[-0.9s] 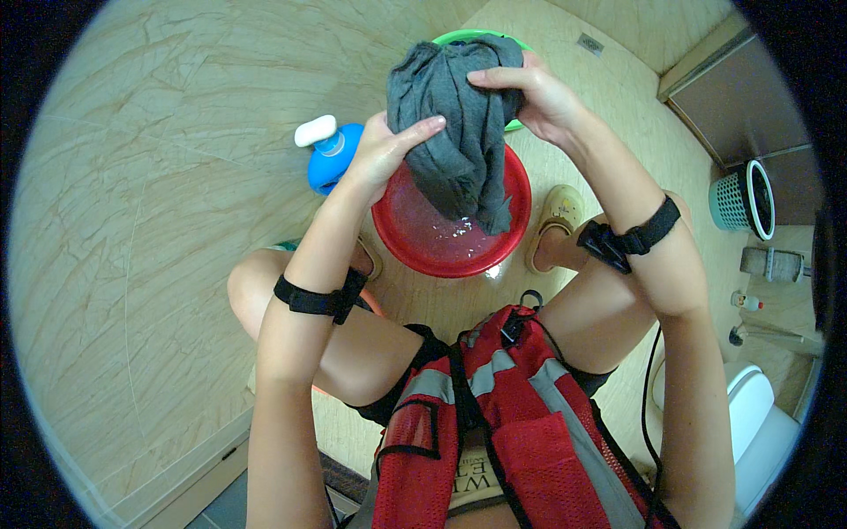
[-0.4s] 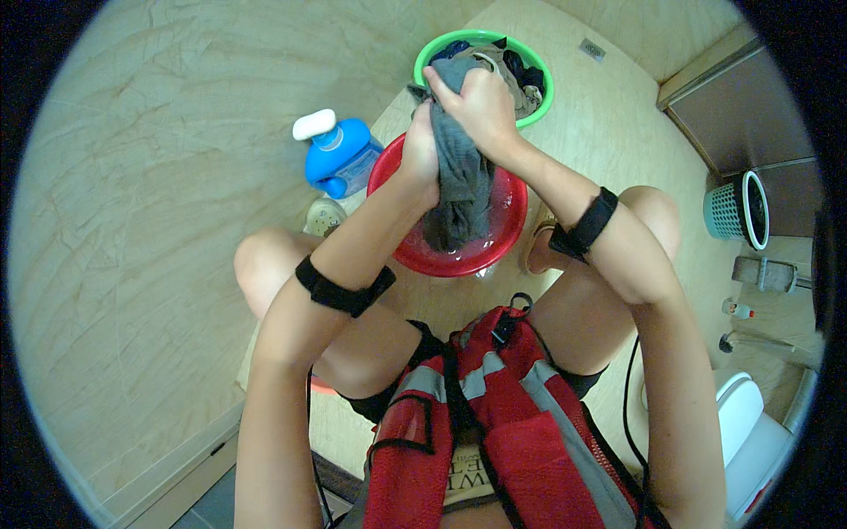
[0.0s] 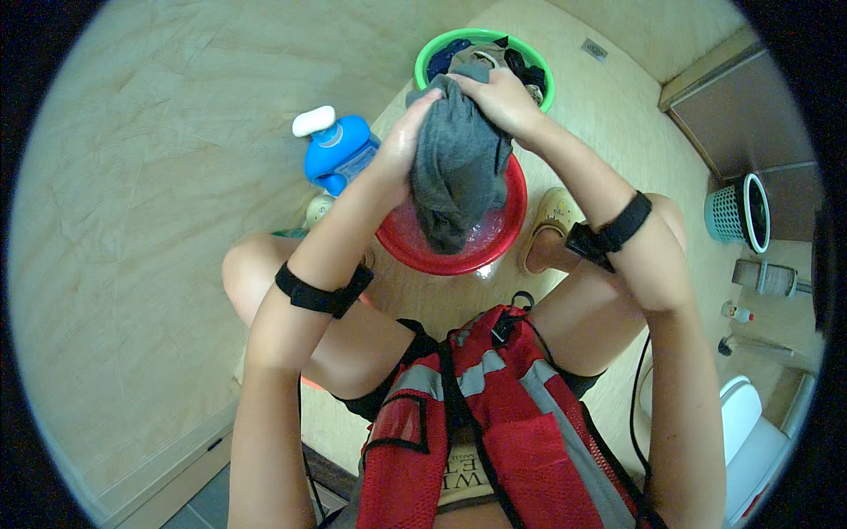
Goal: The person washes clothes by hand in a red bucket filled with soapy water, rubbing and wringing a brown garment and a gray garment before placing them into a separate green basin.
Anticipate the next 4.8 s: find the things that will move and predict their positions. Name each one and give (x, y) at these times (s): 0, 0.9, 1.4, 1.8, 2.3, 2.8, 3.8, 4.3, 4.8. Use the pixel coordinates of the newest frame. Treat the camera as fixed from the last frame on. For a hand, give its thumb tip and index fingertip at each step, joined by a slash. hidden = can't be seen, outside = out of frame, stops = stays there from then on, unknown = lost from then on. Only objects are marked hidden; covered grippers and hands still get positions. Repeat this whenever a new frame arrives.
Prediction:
gray garment: (458, 156) (440, 130) (434, 132) (440, 146) (463, 177) (440, 131) (455, 161) (449, 170) (445, 164)
left hand: (427, 92)/(459, 103) (409, 87)/(419, 72) (407, 102)/(413, 81) (418, 107)/(422, 89) (418, 99)/(453, 122) (407, 90)/(435, 98) (411, 119)/(391, 118) (474, 173)/(450, 159) (432, 124)/(446, 129)
right hand: (445, 79)/(463, 94) (497, 177)/(478, 145) (482, 172)/(457, 147) (473, 188)/(457, 160) (456, 139)/(444, 123) (415, 112)/(437, 123) (459, 98)/(449, 108) (453, 99)/(447, 104) (464, 116)/(468, 95)

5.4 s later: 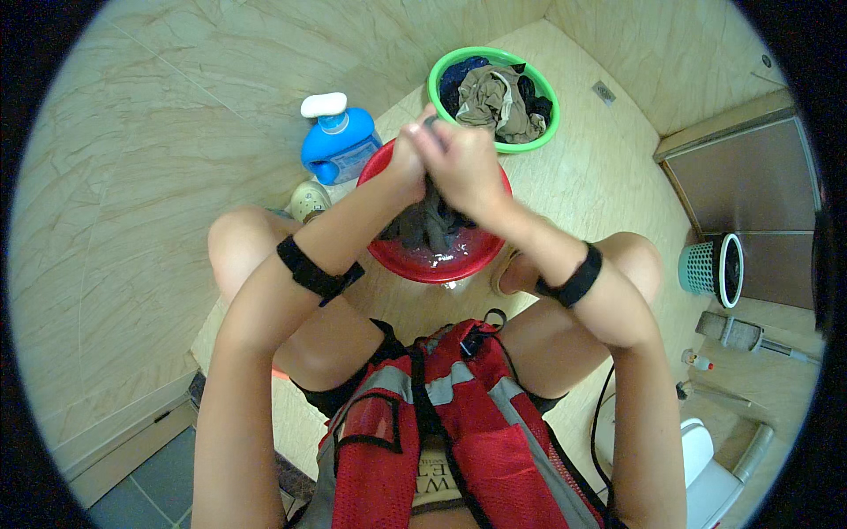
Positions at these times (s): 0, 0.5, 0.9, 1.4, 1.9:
gray garment: (430, 205) (450, 188) (448, 187) (433, 220) (446, 228)
left hand: (432, 107)/(459, 125) (459, 111)/(479, 131) (455, 121)/(466, 150) (454, 131)/(471, 145) (469, 196)/(438, 192)
right hand: (434, 118)/(448, 136) (476, 93)/(475, 121) (479, 109)/(477, 139) (440, 129)/(456, 148) (466, 195)/(478, 193)

